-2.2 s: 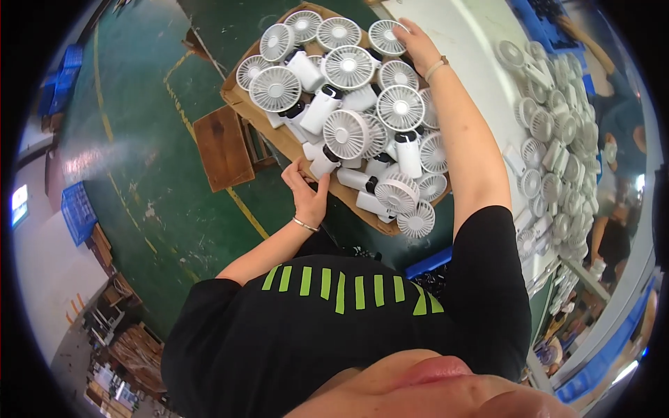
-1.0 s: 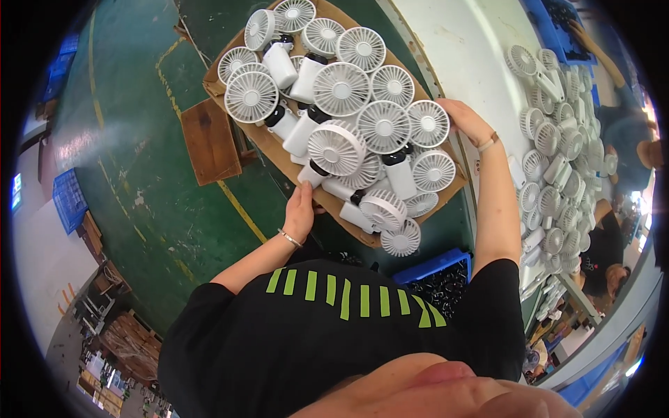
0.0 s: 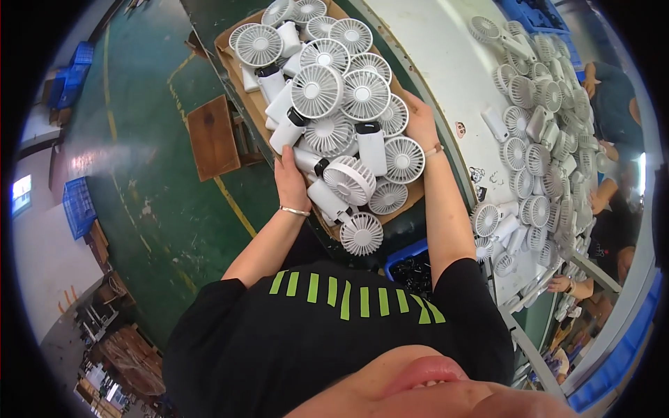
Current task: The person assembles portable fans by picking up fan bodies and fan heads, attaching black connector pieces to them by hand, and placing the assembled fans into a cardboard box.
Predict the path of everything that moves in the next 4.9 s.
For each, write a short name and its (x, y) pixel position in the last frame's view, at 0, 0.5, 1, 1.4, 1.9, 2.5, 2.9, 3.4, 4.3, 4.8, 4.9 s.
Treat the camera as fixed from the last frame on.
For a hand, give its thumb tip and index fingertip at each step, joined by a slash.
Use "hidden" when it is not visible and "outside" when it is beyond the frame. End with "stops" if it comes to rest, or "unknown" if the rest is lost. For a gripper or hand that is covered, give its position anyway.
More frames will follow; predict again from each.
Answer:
cardboard tray full of white fans: (329, 120) (459, 105) (556, 196) (556, 186) (587, 174) hidden hidden hidden hidden hidden hidden
white handheld fan: (491, 225) (491, 225) (491, 225) (491, 225) (491, 225) (504, 200) (452, 272) (502, 302) (475, 315) (467, 344) (472, 348)
black connector piece: hidden hidden hidden hidden hidden (467, 280) (475, 294) (519, 331) (461, 343) (463, 343) (468, 344)
left hand: (285, 146)/(295, 141) (397, 79)/(403, 88) (591, 125)/(574, 125) (593, 126)/(591, 131) (571, 129)/(569, 136) (507, 221)/(503, 194) (473, 260)/(462, 274) (478, 332)/(493, 298) (456, 345)/(449, 323) (479, 340)/(459, 350) (475, 332)/(451, 353)
right hand: (396, 100)/(393, 89) (518, 133)/(517, 120) (592, 215)/(597, 215) (591, 211)/(597, 211) (590, 247)/(588, 235) (465, 277)/(467, 280) (469, 291)/(475, 292) (517, 331)/(522, 327) (467, 349)/(464, 346) (474, 343)/(474, 318) (480, 352)/(495, 325)

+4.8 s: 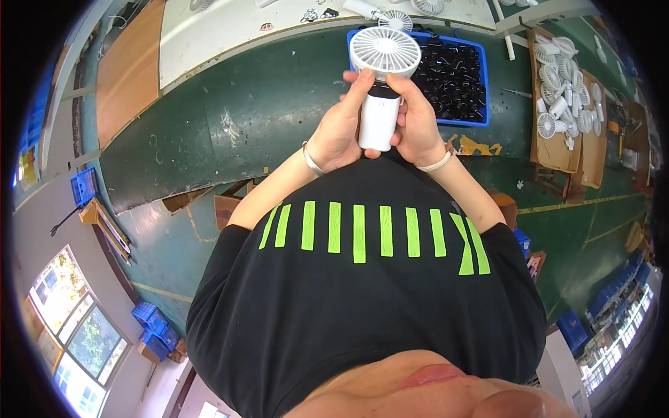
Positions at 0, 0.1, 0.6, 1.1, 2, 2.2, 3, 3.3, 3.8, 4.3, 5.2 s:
white handheld fan: (383, 86) (392, 80) (354, 69) (323, 78) stops
white handheld fan: (380, 16) (380, 16) (380, 16) (380, 16) (301, 78) (299, 73) (346, 71) (368, 63) (347, 56) (332, 63) (341, 83)
black connector piece: (384, 91) (386, 85) (316, 92) (269, 102) stops
black connector piece: hidden hidden hidden (422, 68) (401, 39) (390, 36) (417, 31) (366, 9) (346, 79) (344, 83) (342, 91)
left hand: (365, 71)/(400, 97) (363, 75)/(401, 108) (352, 84)/(348, 88) (342, 23)/(345, 16) (273, 74)/(314, 89) (266, 71)/(317, 77) (312, 53)/(336, 88) (388, 116)/(394, 84) (367, 81)/(363, 86) (336, 76)/(354, 76) (323, 85)/(352, 94)
right hand: (394, 77)/(365, 72) (401, 72)/(387, 46) (382, 74)/(384, 68) (421, 66)/(426, 60) (397, 41)/(401, 23) (380, 39)/(386, 20) (434, 38)/(440, 22) (399, 20)/outside (386, 70)/(380, 63) (348, 81)/(346, 93) (357, 68)/(359, 51)

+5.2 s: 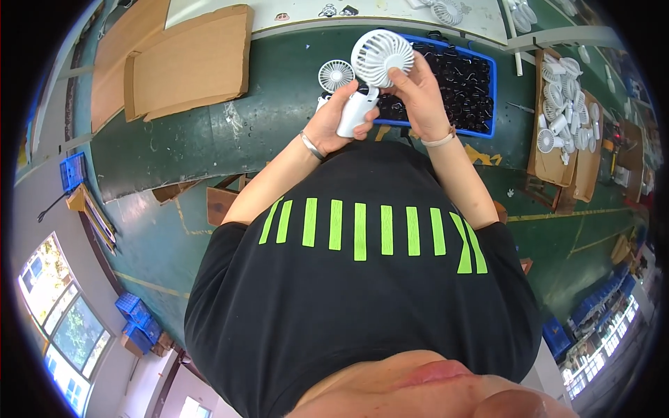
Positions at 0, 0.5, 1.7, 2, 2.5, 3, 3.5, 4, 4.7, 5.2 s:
white handheld fan: (372, 82) (342, 98) (241, 126) stops
white handheld fan: outside outside outside outside (325, 68) (360, 80) (371, 90) (370, 90) (396, 92) (306, 58)
black connector piece: (364, 89) hidden hidden hidden (243, 127) stops
black connector piece: hidden hidden (437, 54) (438, 72) (413, 109) (443, 103) (433, 126) (396, 128) (394, 103) hidden
left hand: (353, 81)/(381, 95) (345, 119)/(330, 109) outside/(299, 4) outside (316, 62)/(337, 73) (380, 118)/(381, 87) (409, 142)/(395, 119) (409, 139)/(391, 112) (369, 94)/(399, 125) (320, 72)/(300, 73)
right hand: (392, 69)/(393, 52) (416, 63)/(412, 54) (432, 66)/(428, 59) (435, 89)/(427, 76) (403, 120)/(416, 110) (421, 98)/(436, 107) (439, 83)/(420, 97) (408, 97)/(396, 106) (416, 89)/(399, 64) (405, 82)/(409, 72)

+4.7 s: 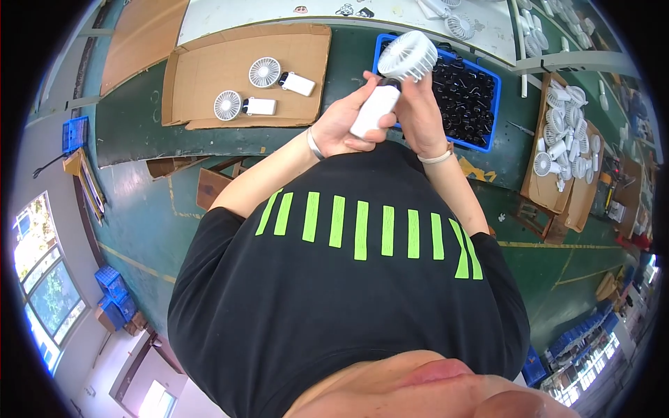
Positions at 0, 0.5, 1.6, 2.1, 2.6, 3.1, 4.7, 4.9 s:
white handheld fan: (395, 82) (317, 47) (283, 59) stops
white handheld fan: (451, 22) (451, 22) (412, 16) (336, 65) (372, 68) (371, 60) (288, 80) (288, 80)
white handheld fan: hidden hidden hidden (418, 1) (418, 1) (418, 1) outside outside
black connector piece: (390, 84) hidden hidden (289, 62) (289, 62) (289, 62) hidden hidden
black connector piece: hidden hidden (435, 90) (403, 53) (432, 60) (385, 94) hidden hidden
black connector piece: hidden hidden hidden hidden hidden hidden (438, 58) (452, 76)
left hand: (368, 76)/(393, 106) (327, 60)/(308, 59) (414, 17)/(417, 19) (310, 52)/(338, 68) (381, 116)/(386, 103) (376, 82)/(383, 98) outside outside
right hand: (413, 74)/(401, 53) (408, 80)/(413, 71) (441, 79)/(448, 82) (417, 41)/(408, 34) (446, 51)/(433, 45) (390, 79)/(384, 82) (437, 63)/(436, 59) (451, 74)/(448, 69)

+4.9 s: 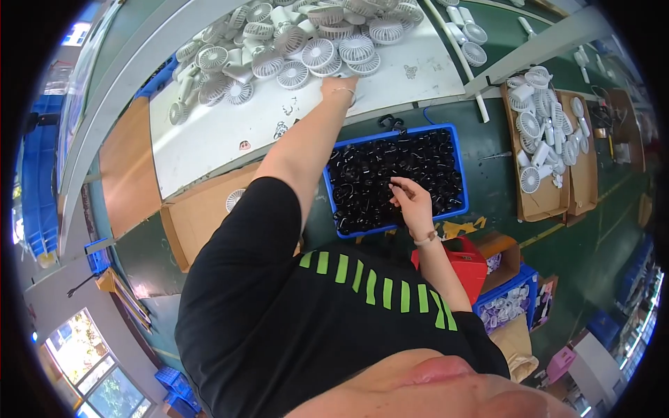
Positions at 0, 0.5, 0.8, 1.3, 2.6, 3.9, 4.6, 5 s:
white handheld fan: (337, 75) (311, 233) (299, 245) (327, 286) (332, 247) (214, 227) stops
white handheld fan: hidden (250, 82) hidden hidden hidden (268, 69) (271, 248) (296, 261)
black connector piece: (395, 188) (349, 182) (325, 177) (333, 232) (331, 236) hidden (216, 229) (216, 229)
black connector piece: hidden hidden hidden hidden hidden hidden (350, 162) (350, 177)
left hand: (351, 78)/(330, 83) (291, 223)/(315, 233) (301, 271)/(318, 249) (344, 325)/(353, 300) (300, 277)/(330, 286) (269, 72)/(270, 84) (255, 245)/(281, 232) (295, 277)/(300, 264)
right hand: (393, 187)/(390, 181) (349, 196)/(346, 183) (314, 219)/(311, 202) (319, 283)/(315, 266) (325, 274)/(309, 255) (347, 194)/(345, 187) (347, 173)/(344, 170) (344, 190)/(345, 181)

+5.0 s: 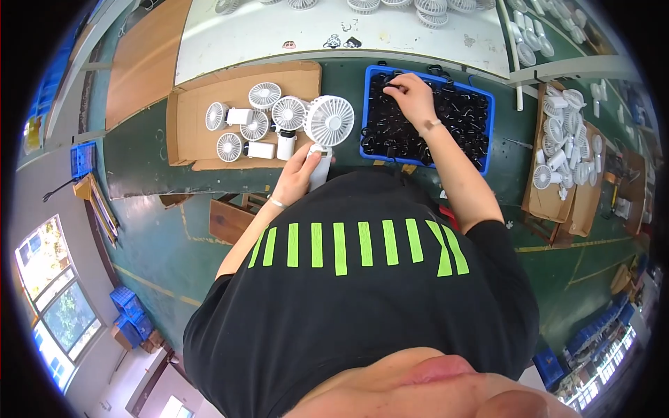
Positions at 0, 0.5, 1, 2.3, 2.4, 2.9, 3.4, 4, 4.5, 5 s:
white handheld fan: (326, 136) (336, 117) (383, 131) (360, 117) (327, 103) (295, 123) stops
white handheld fan: outside outside outside outside outside outside (359, 3) (320, 149) (294, 128) (329, 128)
black connector piece: (392, 87) (440, 106) (397, 84) (355, 129) (342, 129) (292, 132) stops
black connector piece: hidden hidden hidden hidden hidden hidden (417, 88) (433, 121) (404, 120) (354, 144)
left hand: (319, 154)/(325, 145) (312, 112)/(338, 135) (384, 196)/(390, 182) (336, 122)/(359, 139) (316, 112)/(318, 115) (306, 45)/(295, 34) (372, 4)/(351, 8) (306, 144)/(325, 149) (296, 141)/(307, 140) (353, 176)/(354, 161)
right hand: (389, 90)/(393, 83) (441, 122)/(447, 107) (412, 96)/(406, 83) (368, 113)/(374, 89) (368, 114)/(374, 97) (375, 83)/(378, 77) (408, 90)/(412, 87) (425, 118)/(426, 115) (409, 124)/(408, 117) (365, 130)/(356, 121)

